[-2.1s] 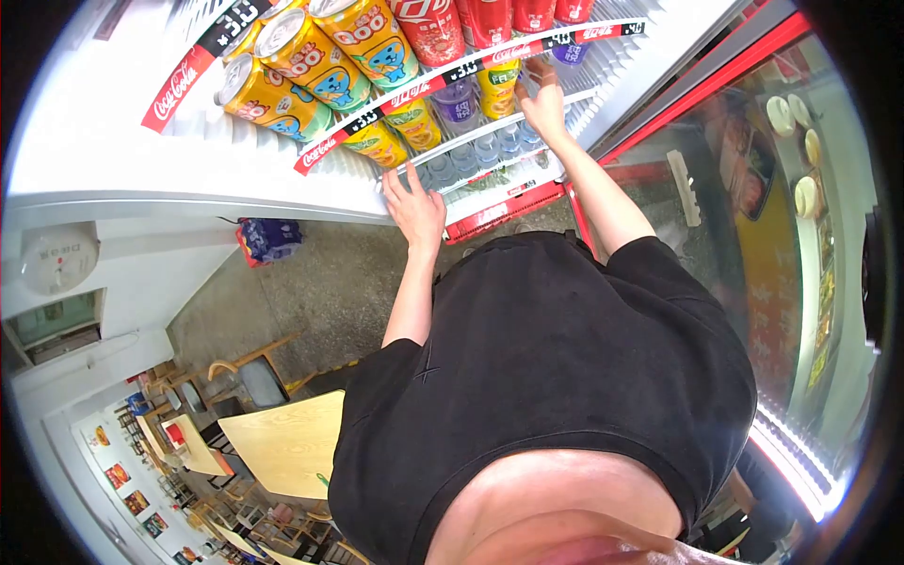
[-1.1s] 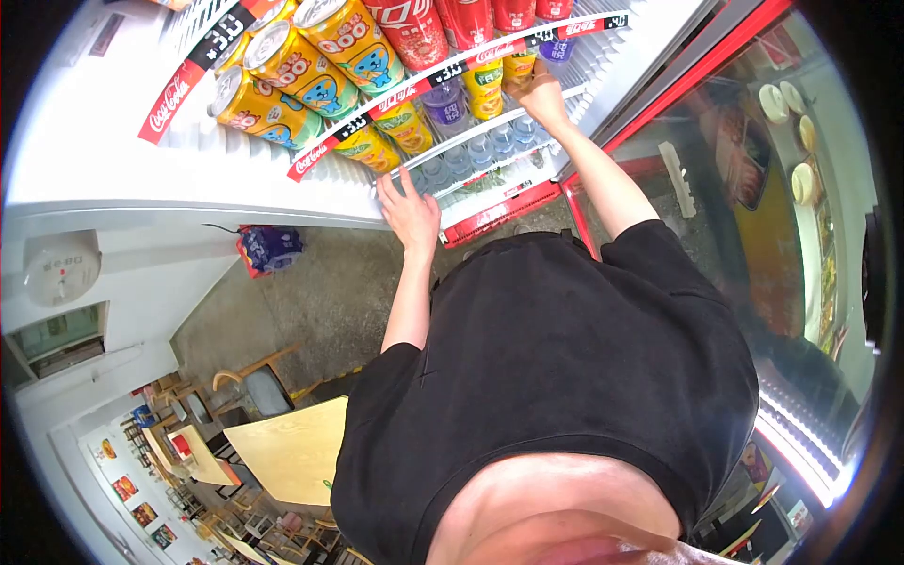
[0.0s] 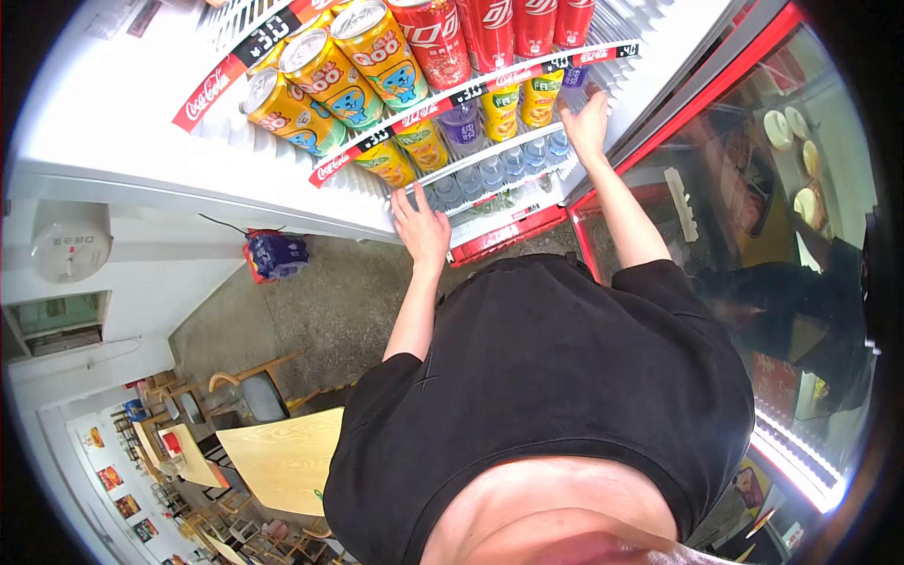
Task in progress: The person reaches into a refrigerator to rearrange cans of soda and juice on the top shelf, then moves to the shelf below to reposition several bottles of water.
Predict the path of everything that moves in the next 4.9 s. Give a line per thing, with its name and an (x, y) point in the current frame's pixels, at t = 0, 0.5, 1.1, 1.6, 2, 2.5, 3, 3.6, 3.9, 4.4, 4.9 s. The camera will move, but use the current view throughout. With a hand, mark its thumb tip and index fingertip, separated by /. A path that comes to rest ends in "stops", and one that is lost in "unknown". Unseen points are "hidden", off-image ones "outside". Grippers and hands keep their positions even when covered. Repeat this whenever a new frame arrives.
right hand: (561, 102)/(589, 89) (554, 83)/(586, 73) (558, 105)/(588, 88) (557, 104)/(585, 87) (566, 107)/(595, 89) (530, 118)/(554, 100) (522, 111)/(552, 102) (529, 116)/(551, 102) (533, 194)/(541, 176) (522, 163)/(527, 134) (520, 165)/(523, 135)

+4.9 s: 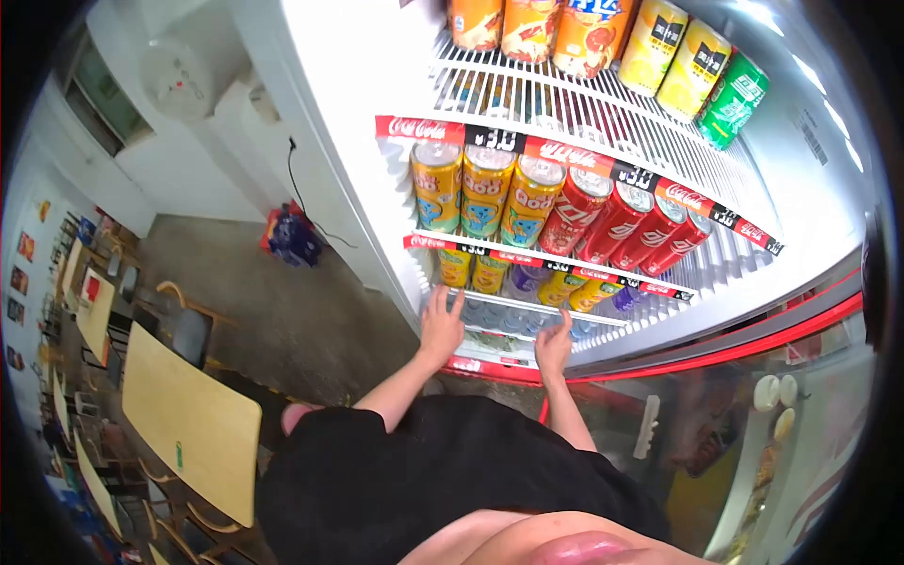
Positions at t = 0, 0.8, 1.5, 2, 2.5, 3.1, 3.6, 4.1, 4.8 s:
left hand: (458, 322)/(460, 291) (457, 314)/(458, 290) (456, 300)/(456, 288) (456, 299)/(461, 290) (454, 308)/(457, 298) (461, 314)/(457, 300) (468, 321)/(455, 301) (485, 334)/(485, 320) (488, 272)/(473, 271)
right hand: (546, 330)/(564, 309) (546, 326)/(560, 312) (549, 316)/(564, 309) (549, 310)/(565, 304) stops

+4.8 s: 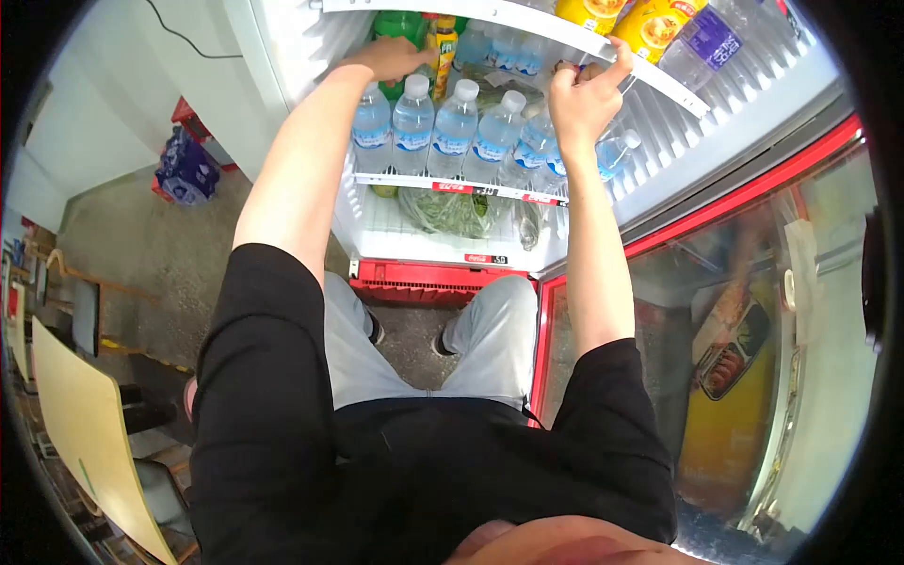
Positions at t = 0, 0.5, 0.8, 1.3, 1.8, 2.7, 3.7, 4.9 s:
left hand: (437, 55)/(407, 72) (435, 51)/(414, 63) (435, 49)/(417, 64) (438, 62)/(417, 67) (439, 92)/(421, 84) (438, 83)/(416, 81) stops
right hand: (574, 69)/(613, 42) (518, 91)/(524, 71) (466, 49)/(475, 46) (444, 77)/(453, 75) (446, 92)/(456, 88) (452, 79)/(470, 85) stops

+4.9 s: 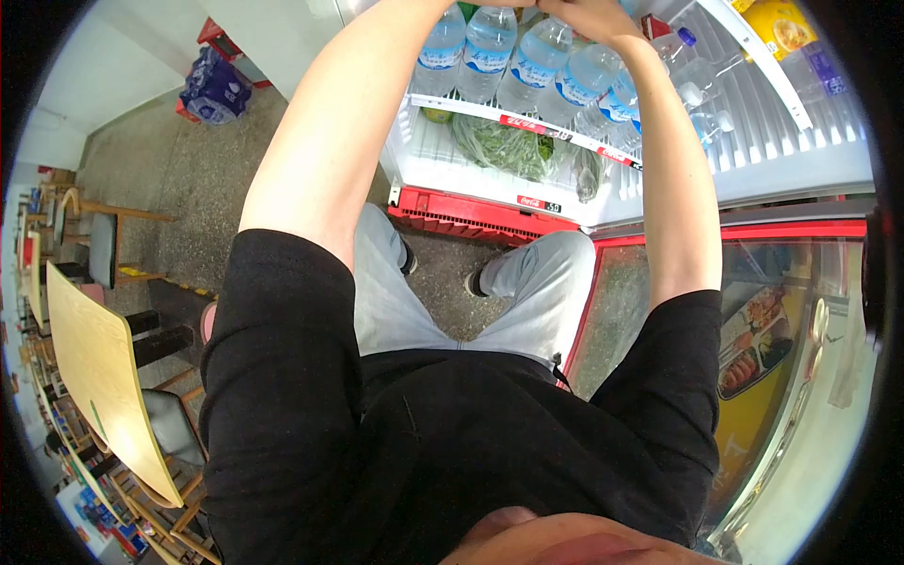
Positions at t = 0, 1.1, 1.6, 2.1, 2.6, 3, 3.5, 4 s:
left hand: (532, 3)/outside (530, 3)/outside (529, 1)/outside (530, 1)/outside outside outside (523, 13)/(499, 1) (513, 6)/outside

